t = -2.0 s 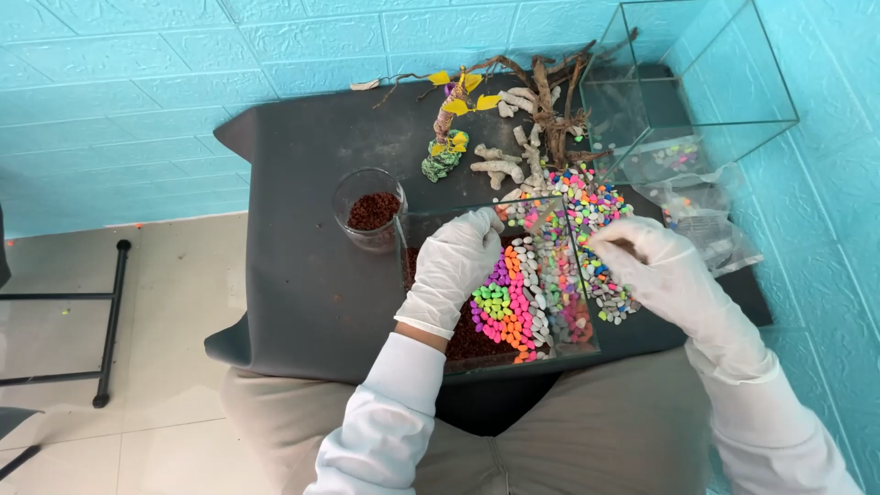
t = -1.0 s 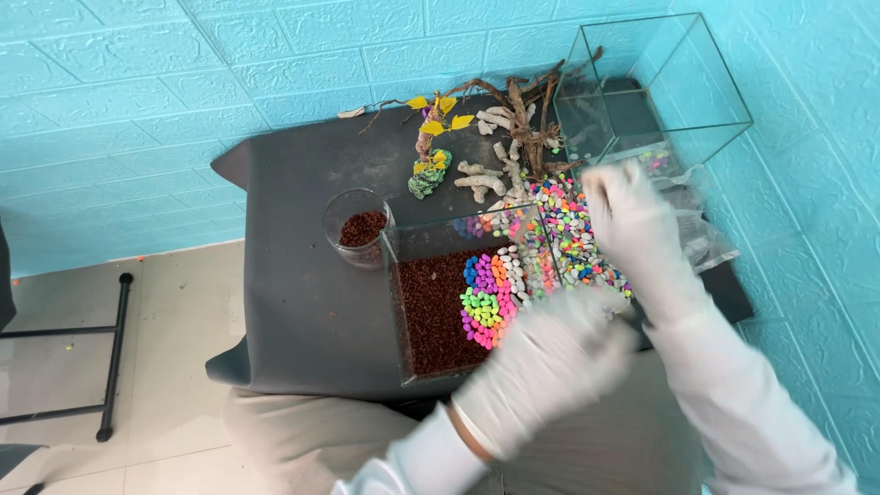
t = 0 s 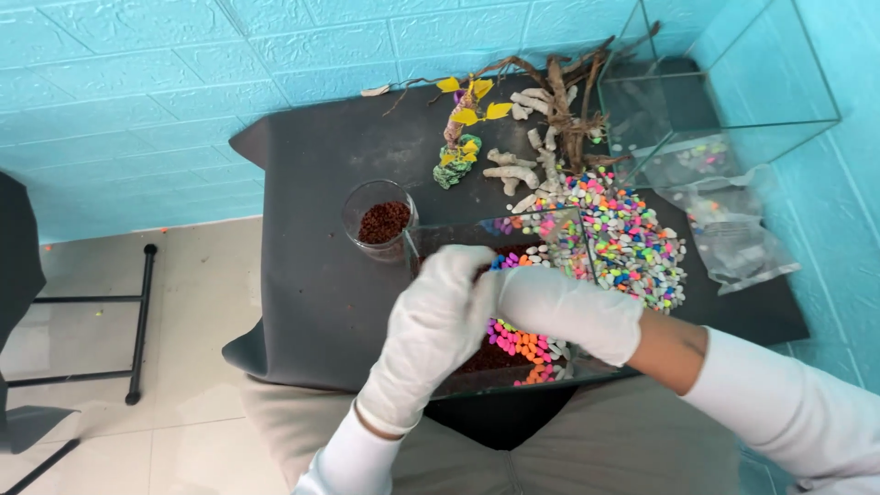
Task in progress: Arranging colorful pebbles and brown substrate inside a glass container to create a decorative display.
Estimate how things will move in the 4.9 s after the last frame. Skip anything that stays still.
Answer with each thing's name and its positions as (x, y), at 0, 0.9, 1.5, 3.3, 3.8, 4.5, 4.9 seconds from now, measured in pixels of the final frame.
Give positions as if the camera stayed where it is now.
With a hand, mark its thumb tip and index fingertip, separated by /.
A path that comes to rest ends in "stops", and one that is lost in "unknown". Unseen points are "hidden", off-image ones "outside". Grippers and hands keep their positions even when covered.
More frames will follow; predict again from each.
light green pebble: hidden hidden hidden hidden hidden (620, 261) (578, 269)
left hand: (494, 282)/(494, 254) (524, 241)/(514, 243) (519, 242)/(515, 240) (524, 271)/(511, 276) (543, 287)/(523, 284) (579, 281)/(583, 259) (579, 272)/(574, 270)
right hand: (488, 296)/(486, 298) (532, 306)/(531, 305) (521, 359)/(519, 355) (312, 299)/(325, 243) (605, 295)/(612, 283) (622, 269)/(622, 256) (581, 278)/(585, 265)

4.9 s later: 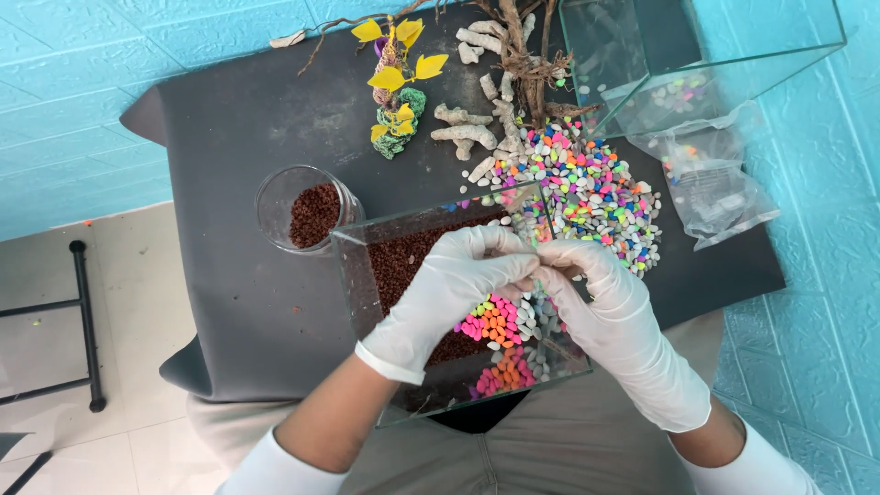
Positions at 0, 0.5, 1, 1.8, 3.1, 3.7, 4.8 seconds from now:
left hand: (536, 262)/(533, 256) (536, 317)/(522, 311) (514, 340)/(517, 338) (513, 339)/(517, 335) (537, 257)/(512, 241) (551, 253)/(552, 237) (531, 322)/(523, 303)
right hand: (539, 268)/(542, 253) (567, 237)/(579, 210) (557, 232)/(563, 207) (554, 234)/(561, 209) (609, 233)/(614, 226) (561, 251)/(566, 240) (567, 222)/(568, 205)

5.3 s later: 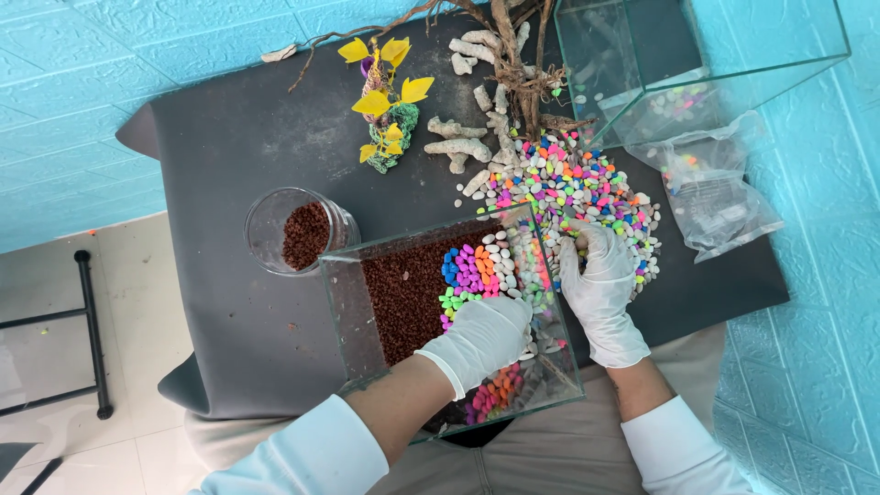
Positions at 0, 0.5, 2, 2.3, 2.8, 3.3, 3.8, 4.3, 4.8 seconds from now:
left hand: (535, 327)/(521, 324) (527, 310)/(509, 321) (531, 293)/(531, 280) (515, 332)/(508, 327) (518, 327)/(515, 312) (524, 322)/(515, 322) (502, 346)/(509, 315) (485, 279)/(489, 277) (518, 282)/(504, 281)
right hand: (566, 238)/(568, 223) (572, 237)/(570, 221) (590, 256)/(590, 242) (572, 246)/(580, 222) (570, 242)/(577, 218) (569, 242)/(574, 219) (572, 242)/(575, 220) (551, 250)/(562, 242) (580, 250)/(578, 242)

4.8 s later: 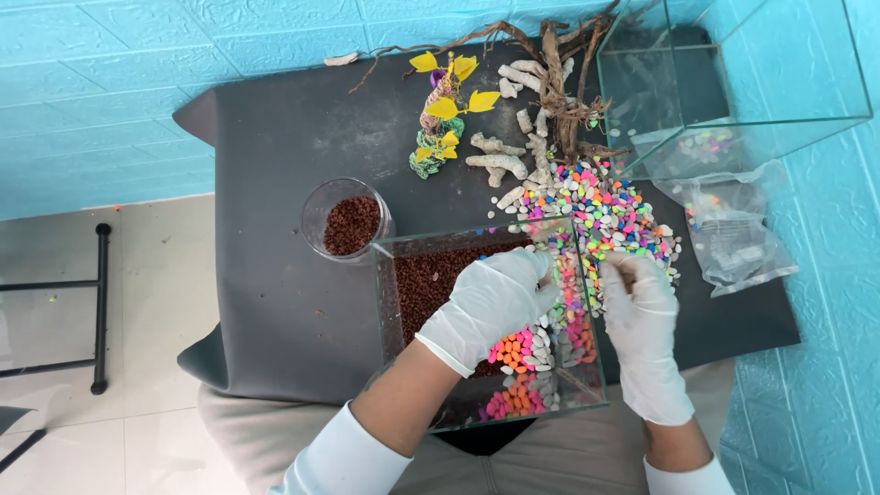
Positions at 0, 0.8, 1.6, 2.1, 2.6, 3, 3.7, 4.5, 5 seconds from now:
left hand: (548, 290)/(534, 288) (572, 282)/(577, 272) (534, 332)/(537, 324) (541, 328)/(527, 325) (519, 332)/(522, 332) (505, 272)/(508, 273) (571, 284)/(544, 278) (551, 275)/(552, 265) (524, 310)/(531, 309)
right hand: (606, 269)/(604, 261) (618, 268)/(609, 262) (579, 258)/(583, 240) (579, 258)/(583, 240) (579, 258)/(584, 240) (578, 264)/(576, 245) (604, 257)/(606, 250) (601, 261)/(611, 243) (579, 260)/(581, 243)

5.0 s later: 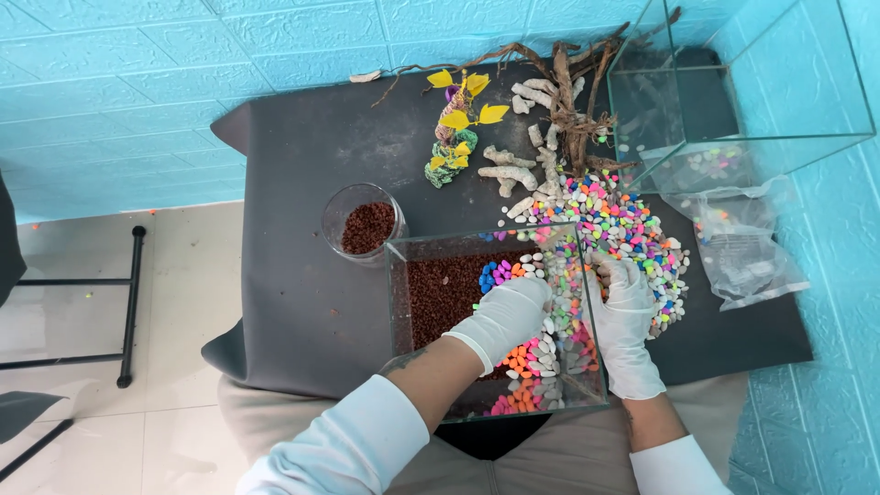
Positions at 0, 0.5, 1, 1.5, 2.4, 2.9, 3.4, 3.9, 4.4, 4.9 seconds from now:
light green pebble: hidden hidden hidden hidden (635, 242) (579, 249) hidden hidden hidden hidden
left hand: (533, 316)/(539, 316) (522, 306)/(535, 300) (550, 314)/(547, 291) (542, 292)/(531, 299) (560, 264)/(550, 261) (573, 261)/(571, 245) (525, 313)/(524, 313) (543, 324)/(528, 305) (541, 327)/(522, 306) (535, 327)/(523, 307)
right hand: (588, 270)/(590, 253) (588, 270)/(587, 255) (587, 269)/(588, 253) (586, 268)/(589, 251) (635, 250)/(637, 246) (594, 259)/(591, 252) (602, 266)/(611, 248) (597, 261)/(601, 246) stops

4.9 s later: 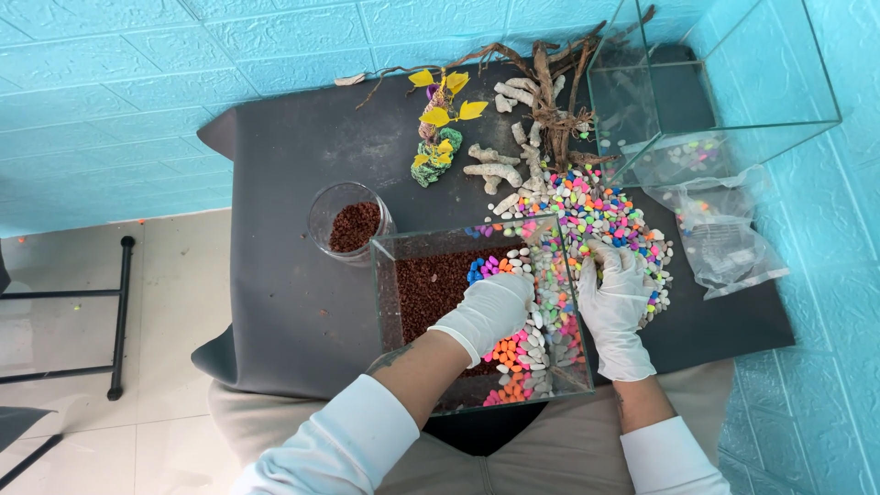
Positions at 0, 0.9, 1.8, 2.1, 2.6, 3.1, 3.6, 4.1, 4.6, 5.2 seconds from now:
left hand: (525, 324)/(513, 305) (514, 261)/(504, 273) (568, 257)/(563, 234) (570, 258)/(572, 243) (546, 272)/(543, 266) (531, 286)/(521, 286) (527, 297)/(521, 294) (547, 291)/(528, 283) (524, 264)/(515, 267) (527, 262)/(515, 255)
right hand: (585, 258)/(587, 243) (606, 248)/(611, 229) (584, 256)/(586, 257) (579, 256)/(579, 258) (589, 261)/(603, 254) (569, 258)/(581, 241) (571, 258)/(579, 241) (570, 259)/(579, 244) (575, 248)/(579, 223) (568, 246)/(575, 237)

